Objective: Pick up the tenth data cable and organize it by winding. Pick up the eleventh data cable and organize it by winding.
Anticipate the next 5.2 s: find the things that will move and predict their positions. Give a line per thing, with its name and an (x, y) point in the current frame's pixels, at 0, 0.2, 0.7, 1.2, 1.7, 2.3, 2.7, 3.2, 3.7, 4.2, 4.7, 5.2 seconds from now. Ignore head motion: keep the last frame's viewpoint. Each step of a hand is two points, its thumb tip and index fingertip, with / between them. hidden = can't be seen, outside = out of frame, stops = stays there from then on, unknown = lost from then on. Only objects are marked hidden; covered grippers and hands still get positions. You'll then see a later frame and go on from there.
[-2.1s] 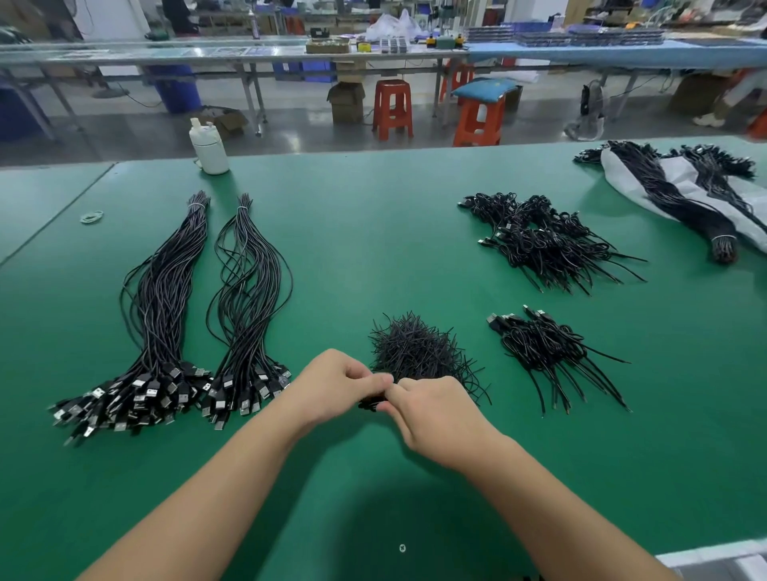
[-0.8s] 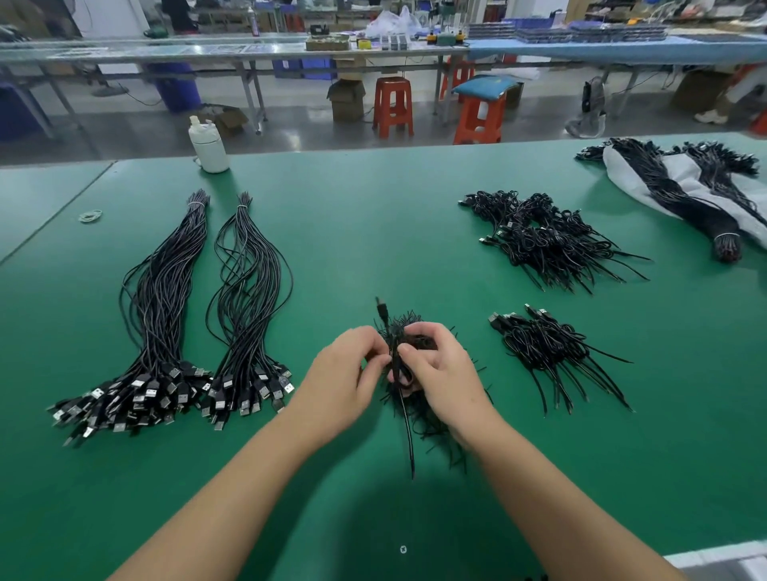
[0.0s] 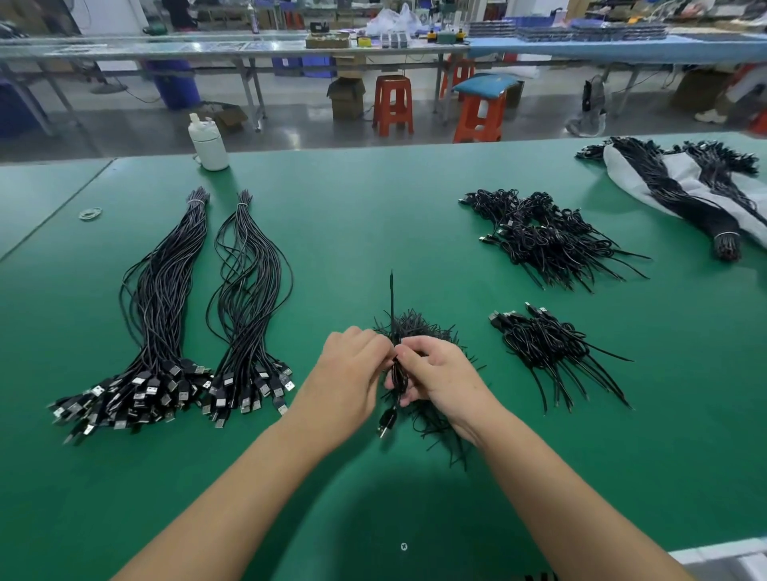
black USB data cable: (397, 376) (404, 378) (400, 343) (408, 360) (529, 311) hidden hidden hidden hidden hidden hidden hidden
black USB data cable: hidden hidden hidden hidden hidden hidden hidden hidden hidden (300, 393) (388, 348) (372, 337)
left hand: (381, 359)/(384, 364) (384, 358)/(388, 363) (384, 346)/(385, 353) (391, 353)/(392, 359) (340, 386)/(340, 381) (337, 386)/(336, 387) (337, 390)/(341, 389) (271, 362)/(250, 365) (234, 377)/(242, 372) (338, 442)/(342, 447) (389, 319)/(382, 354) (392, 335)/(426, 330)
right hand: (394, 348)/(388, 351) (398, 348)/(389, 350) (399, 345)/(395, 368) (406, 347)/(397, 377) (531, 314)/(545, 334) (484, 346)/(482, 352) (489, 363)/(483, 366) (489, 365)/(482, 376) (489, 366)/(483, 376) (488, 365)/(484, 377) (395, 356)/(369, 352) (388, 353)/(374, 378)

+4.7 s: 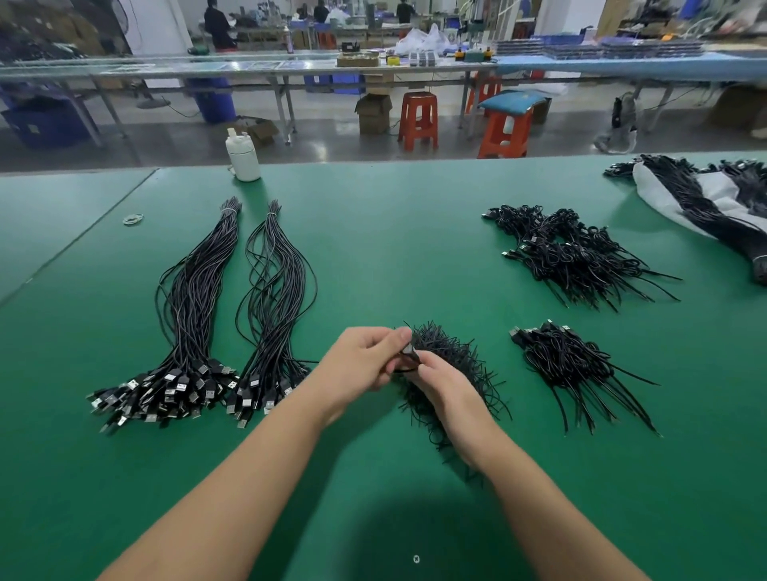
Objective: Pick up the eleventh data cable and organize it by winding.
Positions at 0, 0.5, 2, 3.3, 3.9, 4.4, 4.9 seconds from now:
black USB data cable: (409, 357) (394, 345) (368, 400) (340, 372) (348, 390) (339, 389) (360, 396)
left hand: (410, 328)/(402, 363) (413, 345)/(447, 341) (381, 414)/(378, 425) (325, 325)/(355, 329) (359, 375)/(380, 380) (357, 373)/(388, 397) (358, 365)/(392, 364)
right hand: (415, 366)/(390, 361) (408, 362)/(395, 385) (373, 397)/(397, 423) (374, 409)/(391, 441) (383, 387)/(385, 410) (379, 389)/(389, 415) (373, 407)/(377, 437)

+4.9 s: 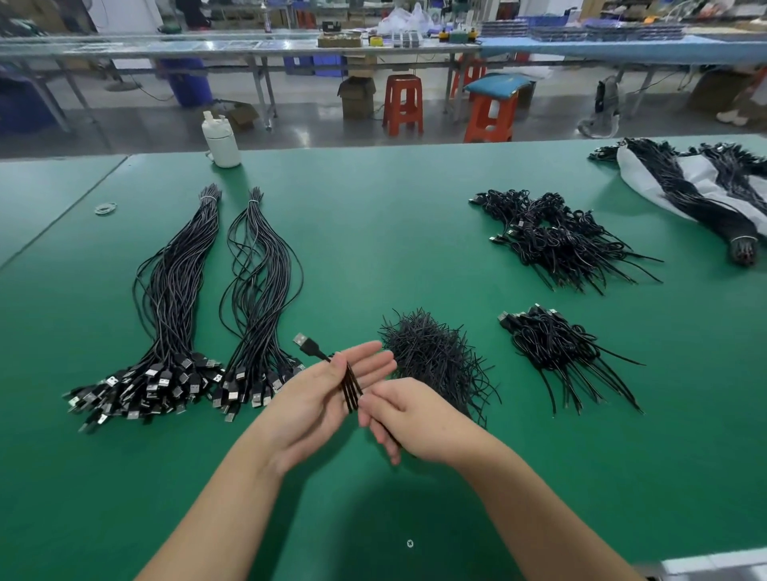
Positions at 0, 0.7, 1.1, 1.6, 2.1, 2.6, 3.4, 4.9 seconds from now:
black USB data cable: (350, 386) (369, 388) (384, 377) (367, 378) (375, 368) (456, 341) (463, 356) (401, 363)
black twist tie: hidden hidden hidden hidden hidden hidden (399, 442) (397, 375)
left hand: (347, 354)/(382, 352) (386, 359)/(412, 377) (370, 369)/(386, 395) (383, 370)/(366, 369) (384, 368)/(379, 380) (400, 389)/(404, 395) (389, 413)/(389, 414) (390, 375)/(398, 373)
right hand: (363, 396)/(368, 426) (359, 408)/(367, 366) (382, 399)/(378, 372) (386, 393)/(382, 384) (386, 386)/(369, 388) (462, 346)/(456, 366) (469, 363)/(464, 387) (410, 371)/(406, 399)

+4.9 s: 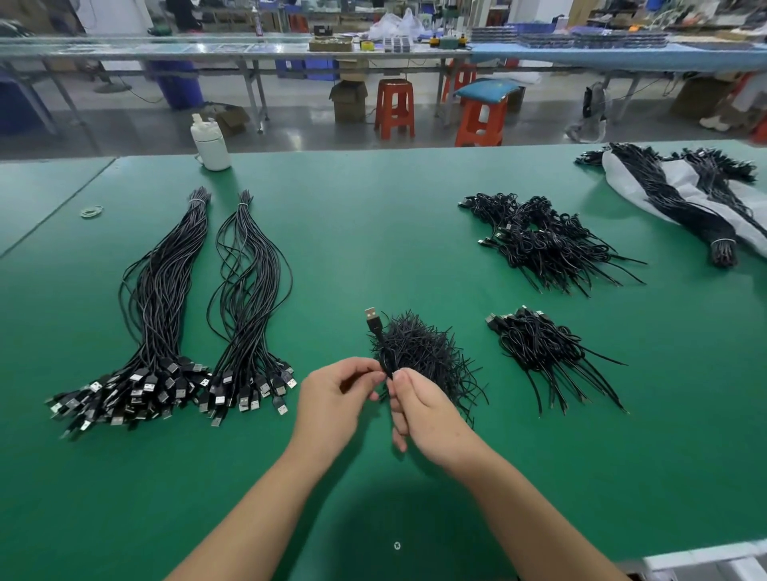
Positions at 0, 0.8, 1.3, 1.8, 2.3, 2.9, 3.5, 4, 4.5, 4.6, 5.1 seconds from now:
black USB data cable: (387, 365) (390, 370) (393, 386) (376, 401) (380, 411) (394, 405) (402, 399) (406, 407) (406, 412) (406, 412) (393, 382)
left hand: (377, 377)/(385, 375) (379, 381)/(387, 385) (387, 372)/(388, 377) (376, 388)/(381, 392) (392, 382)/(373, 411) (387, 397)/(389, 403) (385, 389)/(384, 387) (391, 391)/(392, 391) (389, 391)/(390, 391) (391, 392)/(391, 392) (384, 379)/(382, 378)
right hand: (397, 373)/(392, 401) (392, 379)/(400, 402) (391, 384)/(391, 401) (380, 404)/(390, 409) (386, 411)/(399, 419) (405, 411)/(402, 407) (395, 374)/(386, 403) (397, 380)/(384, 403) (396, 385)/(386, 410) (395, 383)/(386, 412) (395, 377)/(384, 373)

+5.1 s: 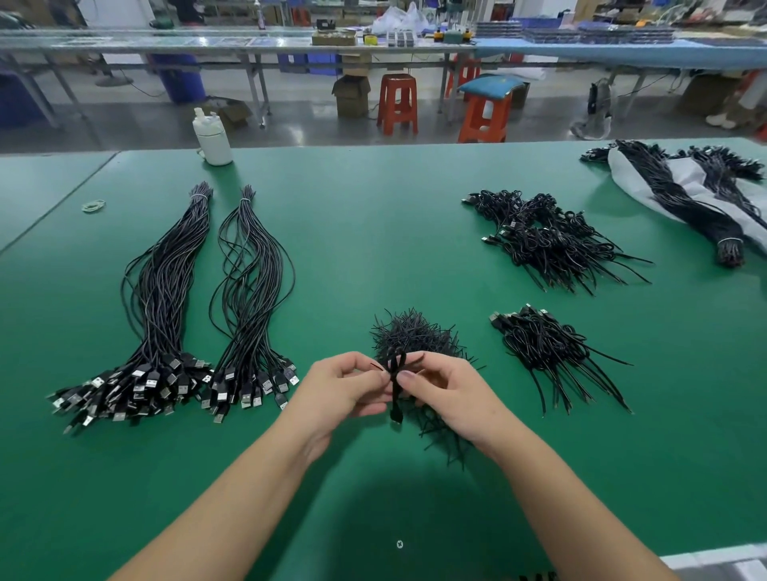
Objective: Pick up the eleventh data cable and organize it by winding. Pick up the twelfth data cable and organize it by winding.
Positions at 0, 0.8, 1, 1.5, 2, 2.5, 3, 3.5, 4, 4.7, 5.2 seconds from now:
black USB data cable: (397, 381) (395, 367) (394, 374) (400, 368) (403, 393) (401, 369) (419, 380) (565, 296) (550, 320) hidden hidden
left hand: (388, 378)/(386, 376) (390, 384)/(382, 388) (386, 378)/(384, 382) (376, 370)/(373, 374) (387, 385)/(381, 394) (380, 376)/(377, 381) (391, 378)/(399, 371) (317, 384)/(321, 374) (315, 383)/(318, 379) (306, 385)/(306, 369) (216, 352)/(216, 349)
right hand: (399, 375)/(388, 371) (392, 380)/(391, 375) (393, 370)/(389, 380) (393, 383)/(380, 365) (396, 368)/(398, 357) (395, 380)/(390, 387) (413, 359)/(423, 399) (559, 283)/(588, 304) (565, 318)/(569, 328) (482, 360)/(482, 356) (480, 359)/(480, 358)

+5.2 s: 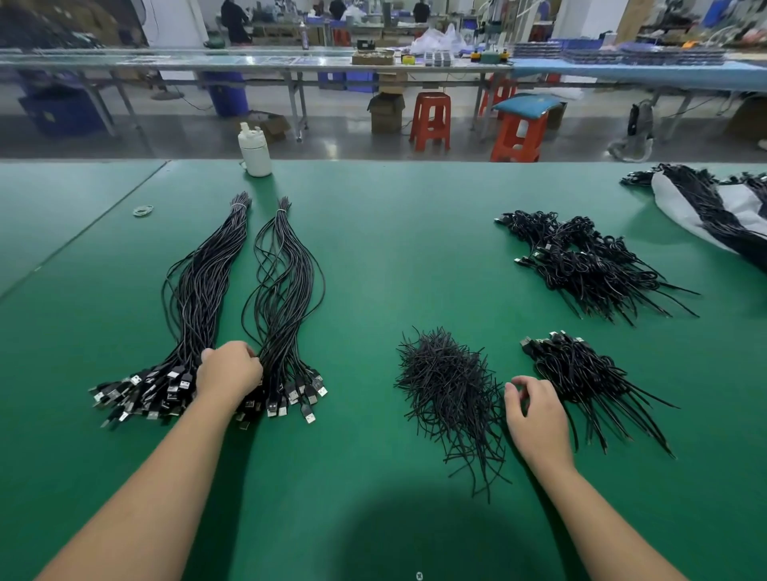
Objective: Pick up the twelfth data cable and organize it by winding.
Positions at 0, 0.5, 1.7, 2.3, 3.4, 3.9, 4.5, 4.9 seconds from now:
black USB data cable: hidden (259, 334) (418, 343) (404, 350) (389, 407) (360, 375) (346, 388) (355, 367)
left hand: (246, 358)/(246, 356) (256, 335)/(251, 341) (423, 338)/(423, 333) (398, 314)/(437, 324) (400, 431)/(385, 453) (351, 364)/(375, 360) (373, 370)/(390, 410) (351, 337)/(377, 331)
right hand: (510, 386)/(510, 385) (510, 386)/(510, 387) (438, 357)/(419, 369) (412, 378)/(400, 408) (391, 399)/(376, 415) (395, 382)/(387, 406) (400, 381)/(417, 414) (382, 394)/(394, 431)

